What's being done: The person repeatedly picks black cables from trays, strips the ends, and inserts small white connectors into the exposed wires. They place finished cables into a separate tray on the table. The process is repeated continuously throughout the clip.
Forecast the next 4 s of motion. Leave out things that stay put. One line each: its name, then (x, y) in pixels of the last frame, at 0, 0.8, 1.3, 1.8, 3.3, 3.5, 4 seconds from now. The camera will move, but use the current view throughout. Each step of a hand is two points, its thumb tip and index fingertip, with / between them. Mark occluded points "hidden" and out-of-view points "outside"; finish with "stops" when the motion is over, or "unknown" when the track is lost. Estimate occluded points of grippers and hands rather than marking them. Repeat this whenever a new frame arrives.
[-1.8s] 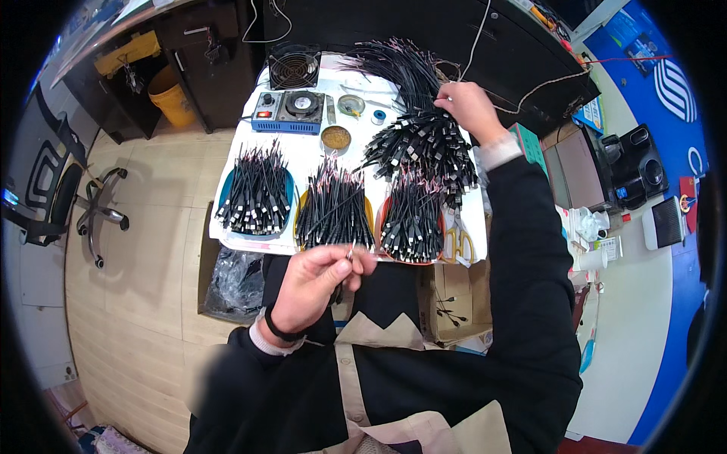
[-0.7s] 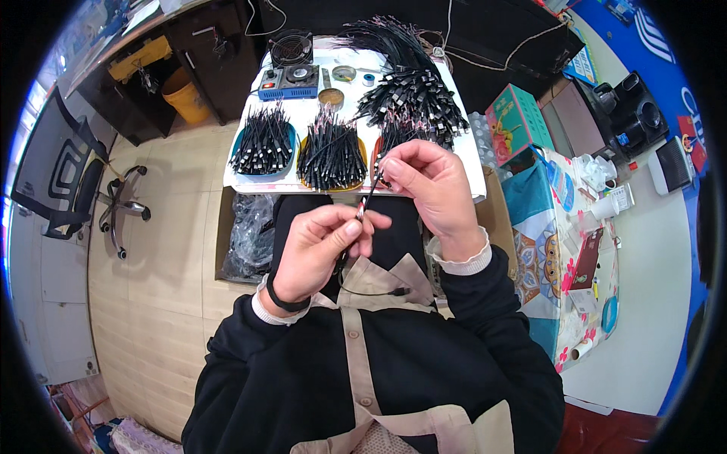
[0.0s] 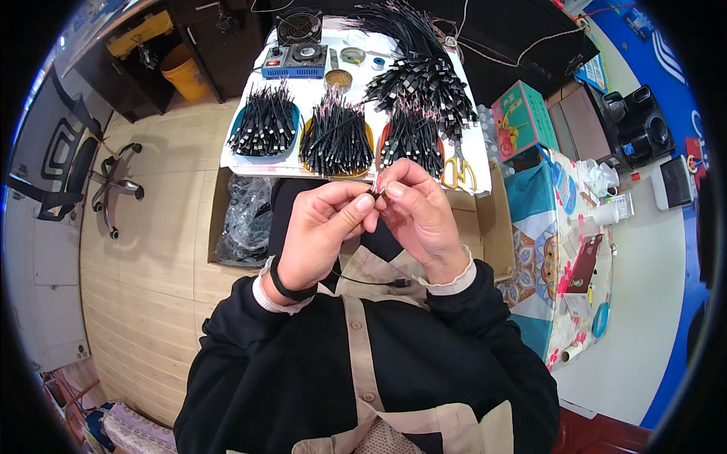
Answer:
bunch of black cables with stripped ends: (352, 221) (362, 207) (355, 232) (354, 238) (345, 237) (345, 236) (356, 241)
left hand: (369, 199)/(383, 200) (372, 206)/(381, 208) (358, 232)/(366, 238) (359, 246)/(365, 241) (348, 235)/(357, 233) (346, 235)/(356, 235) (360, 243)/(364, 240)
right hand: (391, 183)/(383, 182) (396, 171)/(391, 185) (412, 185)/(412, 183) (383, 239)/(387, 227) (399, 207)/(406, 202) (384, 237)/(380, 208) (379, 245)/(382, 235)

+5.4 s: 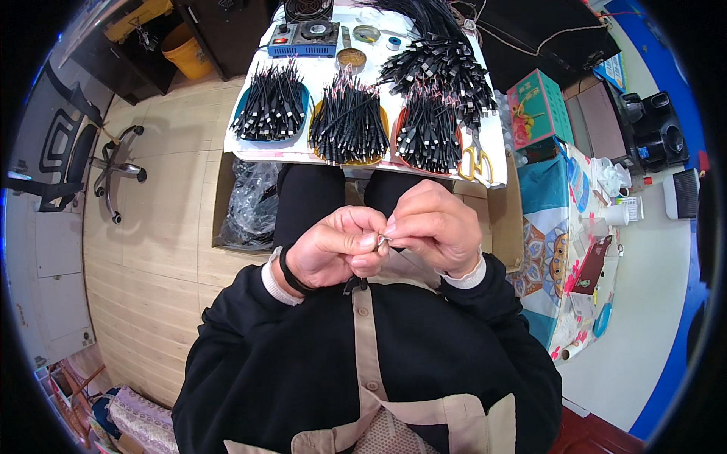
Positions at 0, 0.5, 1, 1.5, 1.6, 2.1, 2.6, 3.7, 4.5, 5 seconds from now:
bunch of black cables with stripped ends: (373, 246) (361, 208) (345, 124) (343, 55) (341, 58) (340, 56) (301, 28) (299, 31) (309, 63) (605, 238)
left hand: (366, 237)/(384, 234) (365, 213)/(377, 204) (347, 122)/(350, 113) (344, 57)/(341, 55) (340, 59)/(337, 56) (336, 57)/(337, 57) (300, 31)/(299, 30) (297, 32)/(299, 29) (321, 67)/(325, 53) (416, 142)/(423, 111)
right hand: (386, 240)/(391, 228) (385, 218)/(391, 199) (397, 171)/(395, 147) (348, 225)/(345, 224) (349, 223)/(346, 222) (348, 220)/(346, 220) (347, 222)/(348, 223) (347, 225)/(349, 226) (359, 198)/(352, 181) (607, 239)/(594, 224)

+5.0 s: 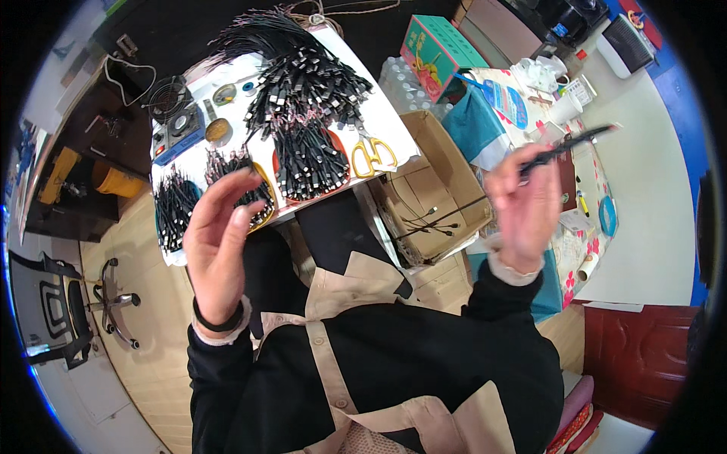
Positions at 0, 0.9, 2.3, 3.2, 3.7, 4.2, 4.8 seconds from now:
bunch of black cables with stripped ends: (532, 165) (420, 214) hidden hidden hidden hidden hidden
bunch of black cables with stripped ends: hidden hidden (199, 240) (270, 264) (266, 271) (271, 279) (285, 263)
left hand: (244, 212)/(241, 176) (167, 206)/(162, 213) (189, 231)/(200, 227) (266, 259)/(282, 256) (264, 266)/(278, 264) (267, 279)/(285, 278) (286, 269)/(293, 254)
right hand: (535, 164)/(509, 156) (411, 184)/(408, 183) (239, 174)/(231, 173) (278, 244)/(276, 238) (276, 252)/(273, 242) (277, 261)/(276, 257) (289, 242)/(270, 242)

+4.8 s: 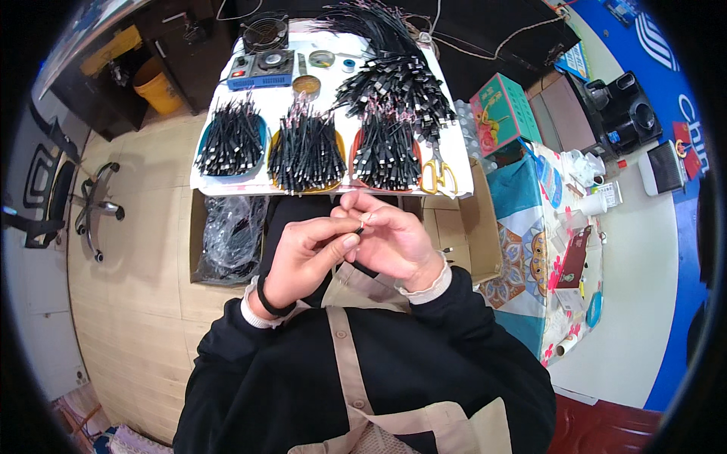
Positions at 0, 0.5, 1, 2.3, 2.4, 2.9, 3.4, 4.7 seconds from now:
bunch of black cables with stripped ends: (354, 233) (344, 215) (328, 217) (342, 210) (345, 210) (347, 217) (331, 210) (314, 232)
left hand: (352, 240)/(362, 229) (342, 210)/(354, 202) (329, 207)/(340, 201) (350, 207)/(358, 197) (347, 207)/(360, 201) (349, 217)/(361, 216) (331, 200)/(344, 206) (312, 227)/(331, 231)
right hand: (371, 214)/(349, 207) (408, 125)/(410, 133) (378, 129)/(394, 133) (364, 198)/(363, 194) (367, 197)/(365, 195) (366, 189)/(359, 191) (425, 70)/(438, 74) (366, 172)/(351, 170)

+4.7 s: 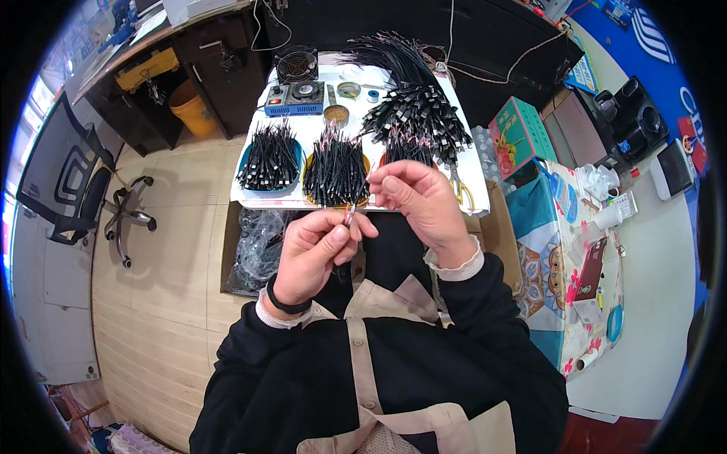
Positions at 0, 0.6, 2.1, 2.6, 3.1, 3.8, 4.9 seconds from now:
bunch of black cables with stripped ends: (344, 233) (356, 224) (363, 227) (374, 239) (370, 238) (374, 242) (379, 248)
left hand: (343, 227)/(358, 231) (356, 209)/(372, 201) (366, 224)/(380, 218) (377, 239)/(389, 238) (374, 239)/(384, 232) (379, 246)/(388, 234) (382, 248)/(393, 249)
right hand: (388, 183)/(375, 183) (380, 203)/(379, 199) (388, 212)/(380, 207) (392, 218)/(385, 219) (393, 218)/(382, 223) (399, 218)/(389, 227) (393, 226)/(383, 223)

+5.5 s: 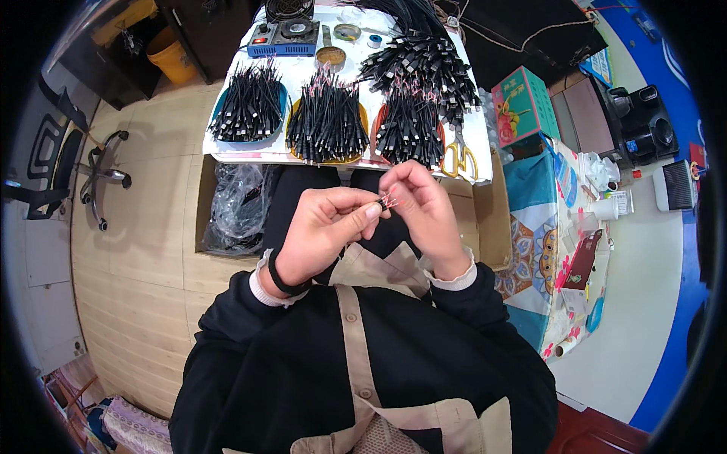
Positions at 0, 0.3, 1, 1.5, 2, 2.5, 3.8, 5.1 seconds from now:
bunch of black cables with stripped ends: (370, 207) (367, 215) (368, 225) (371, 235) (380, 222) (381, 230) (359, 250) (358, 250)
left hand: (375, 208)/(387, 210) (376, 215)/(385, 217) (370, 228)/(378, 236) (377, 239)/(382, 240) (374, 232)/(377, 216) (373, 237)/(379, 222) (357, 250)/(368, 246) (358, 245)/(374, 244)
right hand: (400, 182)/(388, 189) (391, 196)/(401, 216) (403, 232)/(405, 202) (396, 233)/(408, 229) (406, 223)/(410, 208) (401, 224)/(397, 232) (390, 258)/(394, 229) (386, 257)/(391, 237)

